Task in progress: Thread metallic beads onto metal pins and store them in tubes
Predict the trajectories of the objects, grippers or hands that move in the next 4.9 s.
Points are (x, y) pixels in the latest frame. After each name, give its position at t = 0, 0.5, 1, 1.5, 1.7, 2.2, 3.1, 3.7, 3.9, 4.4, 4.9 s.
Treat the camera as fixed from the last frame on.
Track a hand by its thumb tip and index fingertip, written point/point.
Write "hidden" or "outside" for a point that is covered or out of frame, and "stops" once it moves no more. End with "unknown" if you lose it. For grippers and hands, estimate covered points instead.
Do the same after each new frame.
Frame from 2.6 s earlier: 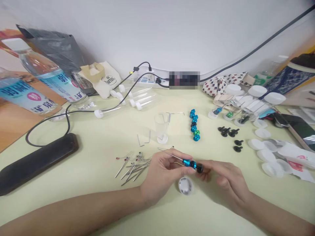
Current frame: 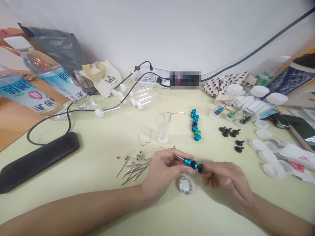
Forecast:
blue metallic bead assembly with metal pin and black knob: (190, 163) (189, 161) (189, 161) (189, 162) (189, 161) (189, 161) (190, 161) (193, 169) (194, 170) (192, 165) (191, 165)
left hand: (196, 171)/(193, 160) (196, 169)/(193, 159) (195, 169)/(193, 159) (195, 169)/(193, 159) (195, 168)/(192, 159) (196, 168)/(192, 159) (195, 168)/(192, 158) (199, 177)/(199, 167) (199, 180)/(199, 170) (198, 173)/(196, 164) (197, 173)/(196, 165)
right hand: (224, 180)/(198, 172) (236, 186)/(202, 165) (230, 175)/(200, 163) (231, 178)/(200, 165) (231, 177)/(200, 162) (230, 176)/(201, 163) (230, 175)/(203, 163) (203, 177)/(201, 173) (206, 180)/(203, 178) (206, 178)/(201, 164) (204, 174)/(199, 168)

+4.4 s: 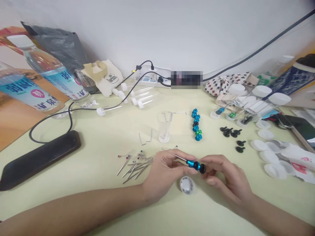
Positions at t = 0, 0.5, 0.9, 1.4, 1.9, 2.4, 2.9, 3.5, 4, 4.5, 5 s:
right hand: (207, 177)/(202, 163) (205, 173)/(200, 168) (205, 176)/(199, 169) (204, 174)/(200, 171) (201, 179)/(204, 170) (203, 174)/(203, 174) (202, 174)/(202, 168) stops

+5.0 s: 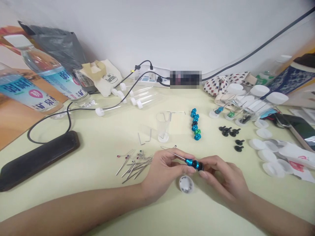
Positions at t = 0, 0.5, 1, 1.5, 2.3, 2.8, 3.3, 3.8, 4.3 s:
right hand: (203, 172)/(199, 167) (201, 171)/(200, 166) (202, 171)/(198, 167) (204, 171)/(200, 167) (204, 172)/(198, 171) (208, 177)/(206, 186) (211, 172)/(201, 164) (211, 175)/(200, 174) (205, 175)/(197, 176)

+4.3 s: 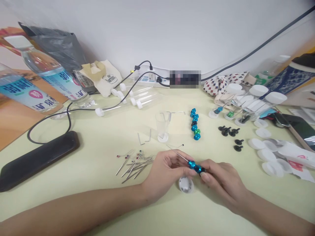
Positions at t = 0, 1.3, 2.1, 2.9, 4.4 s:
right hand: (204, 175)/(197, 175) (204, 175)/(199, 168) (201, 172)/(198, 170) (201, 174)/(199, 165) (204, 172)/(201, 173)

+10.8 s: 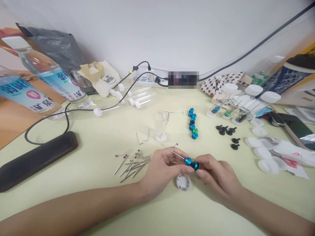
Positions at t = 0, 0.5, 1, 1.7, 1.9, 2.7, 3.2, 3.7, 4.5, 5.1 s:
left hand: (195, 171)/(190, 163) (195, 170)/(190, 162) (194, 171)/(190, 163) (194, 170)/(190, 162) (195, 171)/(191, 165) (195, 171)/(191, 164) (196, 173)/(192, 165) (194, 163)/(192, 165) stops
right hand: (199, 171)/(194, 167) (197, 171)/(193, 164) (202, 172)/(197, 175) (198, 171)/(199, 175) (195, 173)/(196, 167) (199, 170)/(194, 168) (201, 169)/(197, 171) (202, 167)/(198, 165) (199, 171)/(199, 172) (199, 171)/(199, 173)

